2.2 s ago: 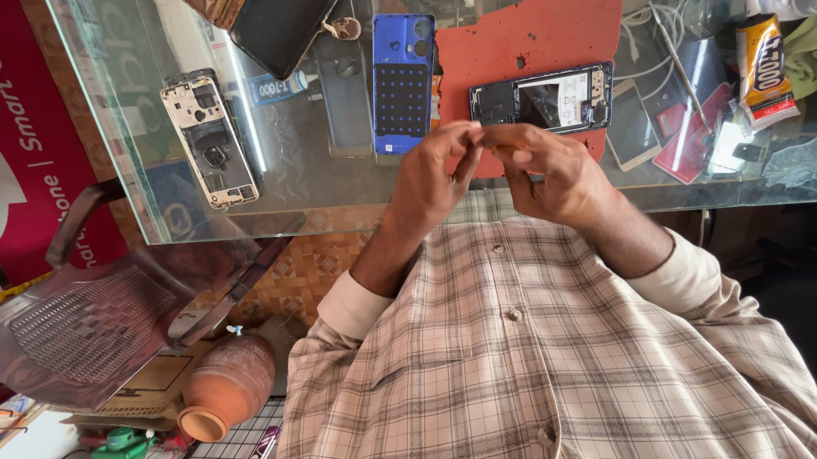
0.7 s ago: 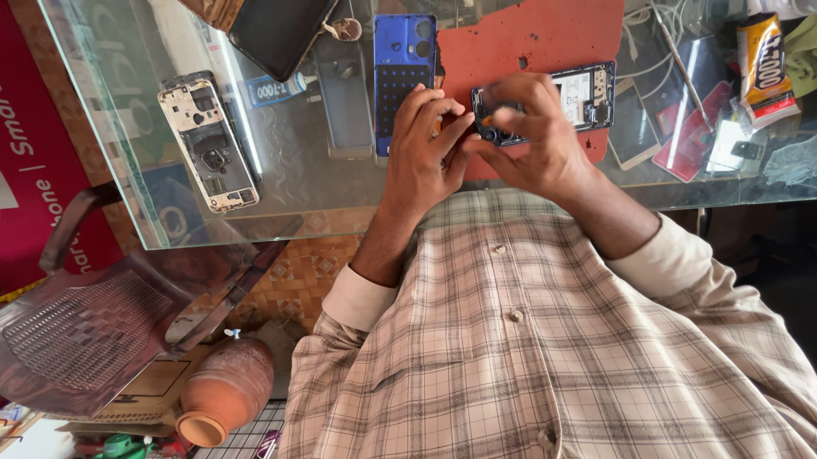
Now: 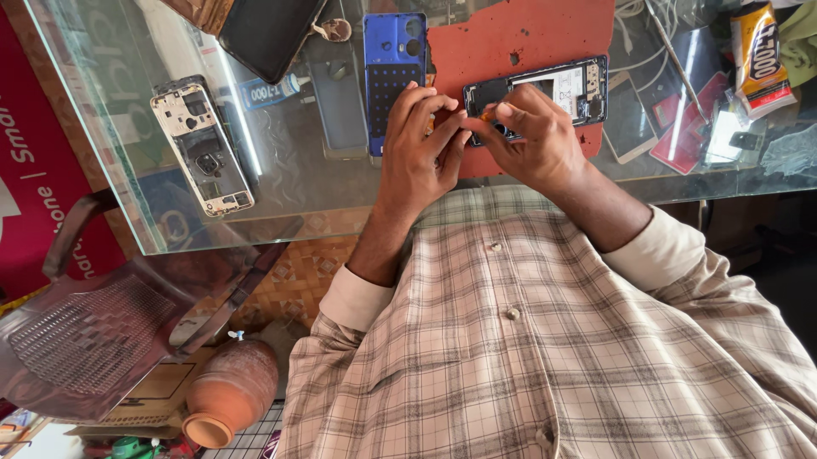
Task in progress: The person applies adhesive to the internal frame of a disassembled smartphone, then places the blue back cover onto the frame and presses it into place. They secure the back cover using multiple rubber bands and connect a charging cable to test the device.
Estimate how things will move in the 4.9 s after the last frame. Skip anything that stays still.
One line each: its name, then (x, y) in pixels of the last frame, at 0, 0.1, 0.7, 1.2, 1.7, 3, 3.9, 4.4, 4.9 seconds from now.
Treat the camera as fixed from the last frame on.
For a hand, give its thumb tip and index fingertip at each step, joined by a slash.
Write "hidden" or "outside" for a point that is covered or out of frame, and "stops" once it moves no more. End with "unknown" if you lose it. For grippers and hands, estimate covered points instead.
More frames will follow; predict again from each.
orange precision screwdriver: (492, 113) (491, 113) (488, 110) (665, 49) (757, 99) (578, 188) (510, 93) (504, 81) (498, 76)
left hand: (466, 132)/(463, 117) (460, 132)/(464, 114) (443, 136)/(456, 120) (554, 205)/(563, 198) (578, 214)/(569, 215) (506, 180)/(470, 169) (478, 110)/(459, 93) (463, 115)/(465, 87) (449, 97)/(448, 77)
right hand: (469, 121)/(501, 84) (475, 144)/(490, 118) (480, 124)/(507, 97) (605, 76)/(720, 44) (711, 107)/(737, 96) (546, 190)/(647, 193) (515, 97)/(538, 74) (510, 93)/(532, 76) (496, 85)/(513, 54)

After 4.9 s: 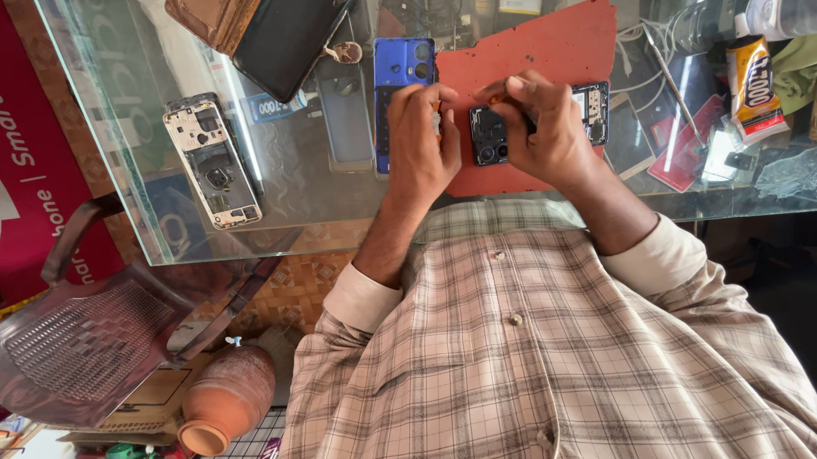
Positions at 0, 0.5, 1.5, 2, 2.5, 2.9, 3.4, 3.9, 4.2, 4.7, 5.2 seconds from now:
orange precision screwdriver: (499, 96) (492, 99) (513, 83) (651, 100) stops
yellow T-7000 glue tube: (756, 87) (756, 87) (756, 87) (756, 87) (780, 96) (611, 180) (563, 184) (544, 189) (555, 176) (804, 76) outside
small white glue cap: (740, 24) (740, 24) (740, 24) (703, 43) (677, 56) (623, 91) (550, 138) (471, 188) (449, 175) hidden hidden
left hand: (451, 112)/(450, 94) (477, 117)/(470, 110) (474, 148)/(436, 129) (506, 167)/(489, 110) (518, 169)/(502, 126) (510, 188)/(521, 170) (481, 190)/(492, 178) (477, 182)/(471, 191) (441, 157)/(442, 197) (534, 143)/(538, 134) (605, 103)/(602, 106)
right hand: (496, 103)/(514, 75) (489, 113)/(506, 89) (496, 85)/(540, 62) (708, 109)/(715, 93) (741, 119)/(758, 112) (593, 168)/(590, 155) (554, 177)/(533, 168) (536, 186)/(511, 169) (564, 170)/(534, 163) (770, 82)/(789, 60) (764, 121)/(781, 101)

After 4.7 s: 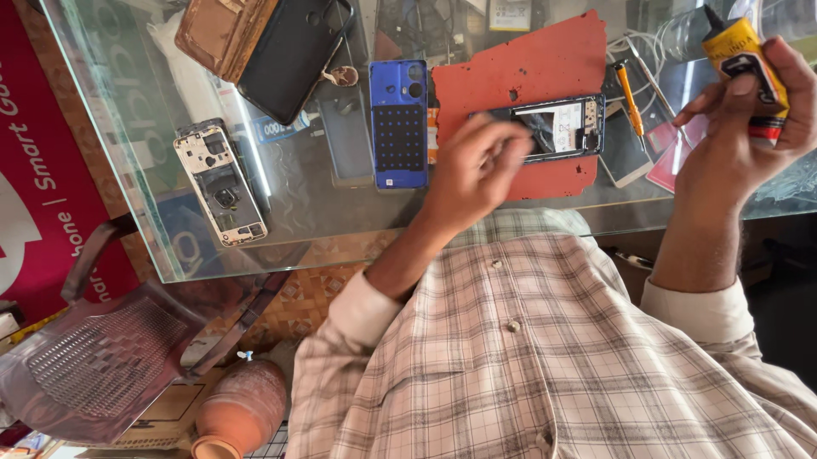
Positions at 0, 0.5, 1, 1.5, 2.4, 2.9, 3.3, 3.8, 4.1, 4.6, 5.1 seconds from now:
yellow T-7000 glue tube: (748, 74) (775, 104) (783, 97) (762, 98) (524, 128) (507, 128) (506, 137) (508, 149) (508, 156) (510, 172) (519, 175)
left hand: (515, 147)/(520, 139) (587, 106)/(585, 109) (593, 86)/(590, 82) (582, 86)/(577, 74) (428, 152)/(429, 143) stops
right hand: (743, 78)/(760, 55) (743, 115)/(759, 95) (743, 112)/(756, 93) (721, 109)/(727, 94) (531, 136)/(514, 117) (528, 134)/(509, 117) (529, 143)/(509, 125) (531, 155)/(510, 139) (531, 164)/(510, 148) (532, 178)/(511, 161) (538, 180)/(518, 163)

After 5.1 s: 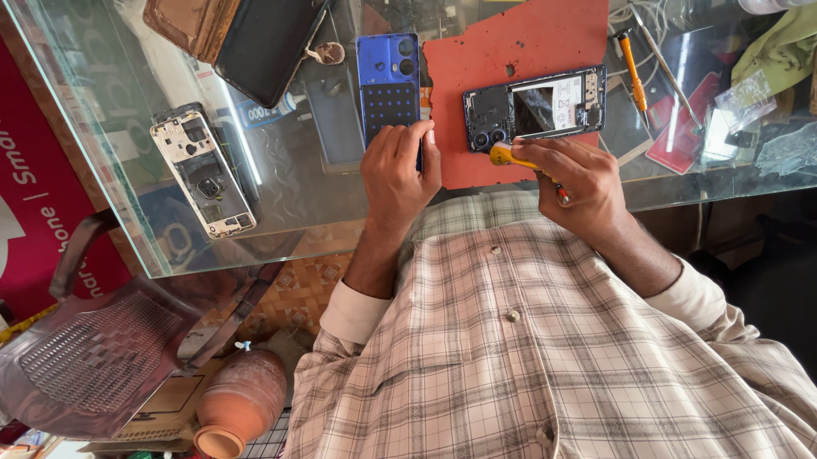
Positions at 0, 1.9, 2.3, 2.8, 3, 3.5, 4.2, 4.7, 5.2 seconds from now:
yellow T-7000 glue tube: (522, 162) (590, 156) (606, 155) (620, 156) (627, 155) (649, 149) (648, 100) (651, 120) (645, 145)
right hand: (539, 166)/(518, 148) (606, 166)/(590, 139) (619, 163)/(607, 136) (634, 164)/(625, 143) (644, 164)/(633, 143) (664, 157)/(653, 137) (667, 115)/(656, 90) (668, 128)/(654, 108) (660, 154)/(650, 134)

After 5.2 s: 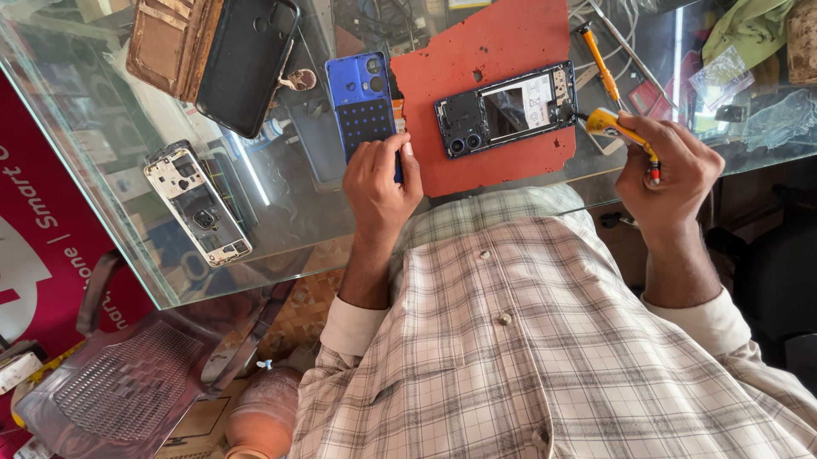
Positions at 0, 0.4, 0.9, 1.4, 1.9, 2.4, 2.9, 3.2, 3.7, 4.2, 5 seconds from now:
yellow T-7000 glue tube: (624, 133) (620, 144) (511, 121) (487, 116) (500, 112) (516, 105) (532, 99) (542, 97) (565, 91) (584, 86) (609, 81)
right hand: (641, 139)/(627, 121) (636, 145)/(622, 129) (525, 121)/(508, 100) (498, 119)/(480, 97) (515, 118)/(495, 92) (536, 113)/(515, 86) (553, 106)/(531, 80) (559, 101)/(543, 80) (580, 95)/(566, 79) (598, 90)/(587, 74) (620, 84)/(612, 71)

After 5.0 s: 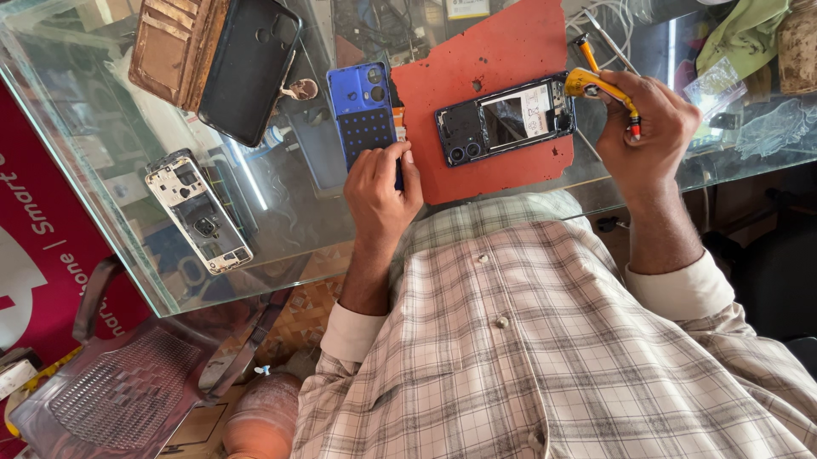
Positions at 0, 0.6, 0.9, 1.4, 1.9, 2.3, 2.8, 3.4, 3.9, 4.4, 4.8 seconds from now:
yellow T-7000 glue tube: (604, 89) (618, 93) (624, 121) (466, 193) (466, 208) (454, 221) (464, 232) (464, 233) (469, 221) (475, 217) (480, 212)
small white glue cap: hidden hidden hidden hidden hidden (523, 225) (506, 235) (503, 235) (494, 222) hidden hidden
left hand: (405, 151)/(405, 144) (406, 152)/(406, 145) (412, 154)/(404, 142) (432, 179)/(481, 155) (446, 177)/(491, 164) (487, 206)/(459, 211) (474, 232)/(456, 217) (472, 230)/(456, 218) (480, 186)/(454, 211) (488, 202)/(471, 203) (484, 195)/(474, 192)
right hand: (615, 92)/(607, 79) (631, 101)/(622, 86) (636, 121)/(626, 109) (496, 256)/(490, 193) (500, 203)/(487, 191) (523, 224)/(531, 214) (511, 237)/(519, 231) (506, 235)/(514, 226) (490, 222)/(514, 221) (507, 226)/(518, 214) (502, 205)/(520, 218)

